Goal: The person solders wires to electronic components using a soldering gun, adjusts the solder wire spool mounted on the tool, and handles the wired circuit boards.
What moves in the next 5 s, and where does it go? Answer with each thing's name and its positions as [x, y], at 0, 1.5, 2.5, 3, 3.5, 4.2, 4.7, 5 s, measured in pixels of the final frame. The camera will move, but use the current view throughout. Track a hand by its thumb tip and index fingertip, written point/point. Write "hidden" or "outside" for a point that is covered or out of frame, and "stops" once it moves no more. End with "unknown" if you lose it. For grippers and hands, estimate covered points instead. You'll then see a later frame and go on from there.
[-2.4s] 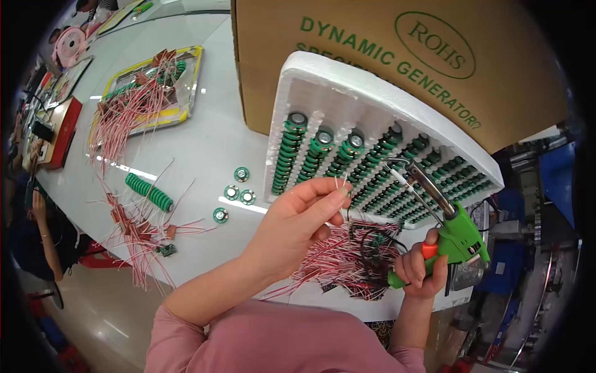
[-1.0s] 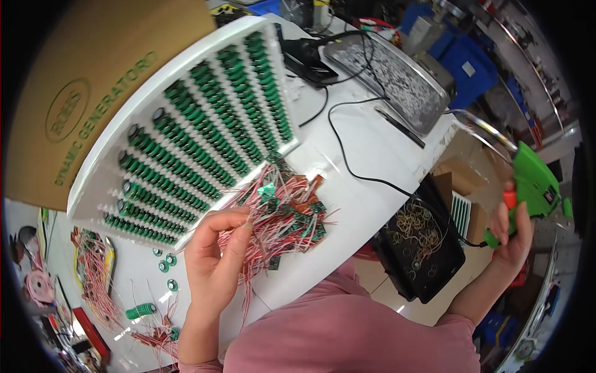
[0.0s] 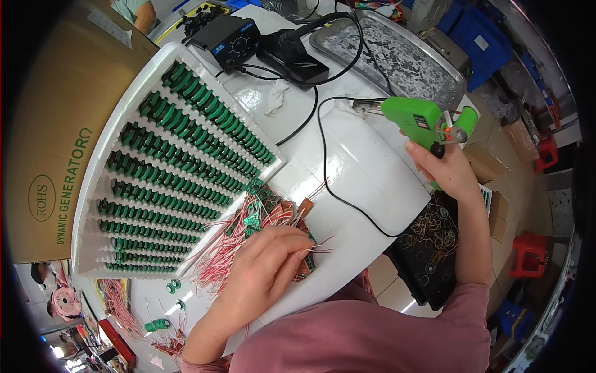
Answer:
green soldering gun: [414, 119] [449, 188] [403, 231] [498, 189] [530, 200] outside hidden hidden
small circuit board with red and white wires: [304, 208] hidden hidden hidden [235, 293] [154, 334] [128, 345] [129, 345]
left hand: [301, 254]/[304, 243] [322, 199]/[321, 193] [306, 207]/[302, 204] [299, 216]/[299, 206] [224, 304]/[222, 295] [140, 328]/[132, 326] [122, 342]/[118, 338] [114, 339]/[111, 329]
right hand: [409, 146]/[410, 138] [436, 212]/[437, 198] [413, 241]/[409, 216] [488, 213]/[463, 196] [531, 222]/[515, 220] outside outside outside

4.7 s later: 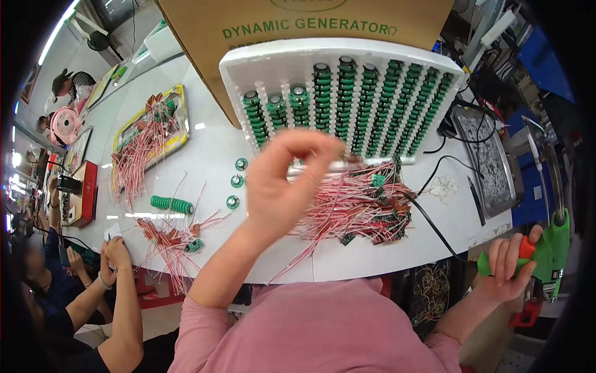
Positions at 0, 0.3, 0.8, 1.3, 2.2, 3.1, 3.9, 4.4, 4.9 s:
green soldering gun: [553, 247] [551, 248] [531, 263] [511, 276] [474, 175] [470, 172] [454, 186] [450, 194] [457, 191]
small circuit board with red and white wires: [355, 161] [337, 165] [370, 207] [355, 213] [375, 145] [374, 143] [370, 146] [358, 150] [354, 150]
left hand: [327, 154]/[327, 146] [317, 141]/[320, 131] [363, 185]/[366, 176] [333, 188]/[344, 185] [349, 123]/[356, 126] [349, 119]/[356, 123] [345, 122]/[351, 126] [336, 125]/[344, 129] [332, 127]/[340, 131]
right hand: [533, 265]/[530, 237] [525, 264]/[525, 229] [480, 156]/[461, 140] [471, 286]/[476, 274] [441, 200]/[444, 177] [432, 194]/[440, 172] [419, 201]/[424, 178] [414, 204]/[418, 185] [422, 193]/[422, 188]

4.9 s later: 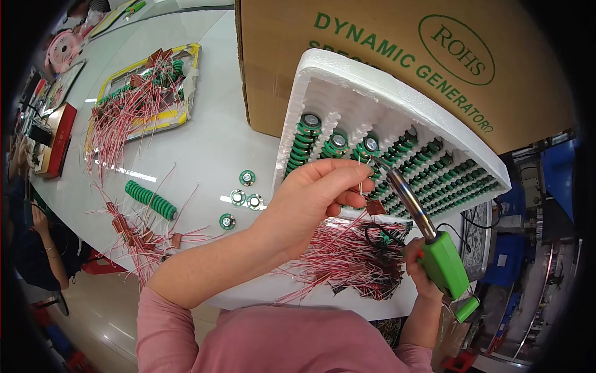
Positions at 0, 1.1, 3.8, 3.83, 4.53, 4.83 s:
green soldering gun: [445, 262] [455, 261] [448, 269] [447, 269] [439, 274] [435, 276]
small circuit board with red and white wires: [374, 207] [379, 202] [369, 220] [368, 220] [364, 221] [363, 223]
right hand: [410, 251]/[412, 247] [411, 249]/[420, 248] [415, 255]/[424, 258] [414, 256]/[423, 259] [412, 259]/[419, 246] [413, 254]/[415, 254]

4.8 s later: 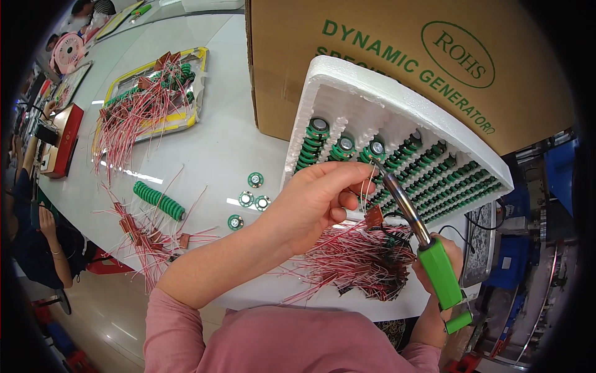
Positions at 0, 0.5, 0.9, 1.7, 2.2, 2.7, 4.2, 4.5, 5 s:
green soldering gun: [440, 270] [449, 267] [458, 255] [462, 252] [465, 244] [469, 236] [473, 227] [469, 236] [468, 239]
right hand: [419, 249]/[421, 250] [415, 258]/[425, 245] [418, 255]/[425, 245] [418, 253]/[429, 238] [435, 264]/[429, 239] [447, 260]/[434, 230] [455, 252]/[438, 226] [446, 260]/[436, 231] [442, 262]/[433, 233]

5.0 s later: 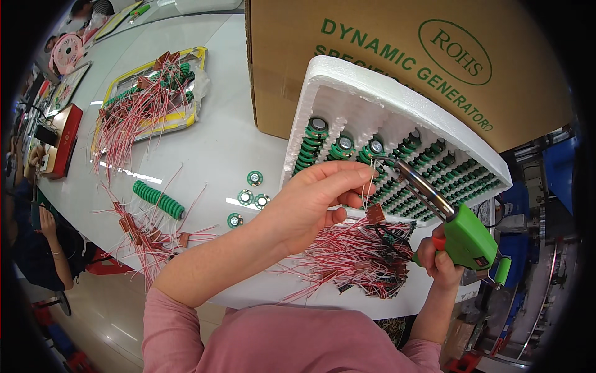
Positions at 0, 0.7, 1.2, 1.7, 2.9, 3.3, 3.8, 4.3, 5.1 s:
green soldering gun: [467, 236] [468, 237] [473, 238] [473, 239] [488, 274] [480, 289] [495, 343] outside [474, 314]
small circuit board with red and white wires: [375, 214] [375, 214] [376, 213] [376, 214] [343, 298] [155, 278] [152, 267] [150, 256] [150, 256]
small round green speaker: [375, 147] [375, 147] [375, 147] [375, 147] [368, 235] [148, 243] [156, 253] [164, 262] [164, 262]
small circuit board with red and white wires: hidden hidden hidden hidden hidden hidden hidden [401, 264] [437, 331]
left hand: [363, 172]/[367, 175] [363, 170]/[368, 174] [365, 171]/[368, 175] [365, 170]/[367, 174] [350, 273]/[354, 264] [145, 262]/[152, 259] [198, 269]/[190, 259] [397, 269]/[396, 255] [437, 337]/[457, 322]
right hand: [441, 258]/[432, 230] [442, 260]/[432, 228] [448, 261]/[437, 228] [448, 262]/[437, 230] [460, 293]/[455, 257] [456, 308]/[451, 275] [472, 350]/[482, 321] outside/[475, 357] [417, 336]/[457, 300]

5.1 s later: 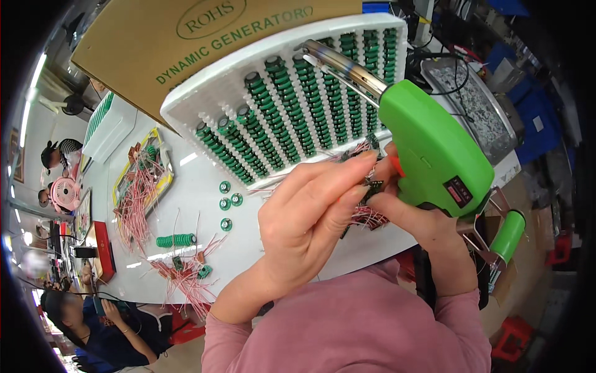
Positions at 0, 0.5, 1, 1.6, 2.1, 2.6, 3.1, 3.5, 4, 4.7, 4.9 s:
green soldering gun: [430, 149] [533, 115] [489, 158] [458, 177] [432, 195] [428, 179] [396, 169] [406, 165] [409, 124] [386, 108] [382, 109]
small circuit board with red and white wires: [372, 189] [477, 130] [416, 183] [393, 197] [374, 206] [347, 204] [331, 225] [317, 222] [262, 170] [283, 137] [284, 138]
left hand: [353, 190]/[362, 160] [329, 213]/[335, 193] [369, 202]/[371, 178] [361, 208]/[364, 200] [353, 205]/[355, 193] [333, 220]/[336, 203] [329, 223]/[329, 211] [315, 219]/[322, 210] [249, 140]/[257, 139] [249, 127]/[256, 127] [251, 128]/[257, 125]
right hand: [374, 213]/[383, 148] [483, 143]/[488, 97] [416, 192]/[435, 145] [389, 212]/[401, 175] [374, 220]/[380, 189] [356, 215]/[370, 177] [335, 213]/[339, 180] [344, 204]/[349, 169] [388, 164]/[373, 130] [371, 144]/[358, 123] [367, 144]/[356, 124]

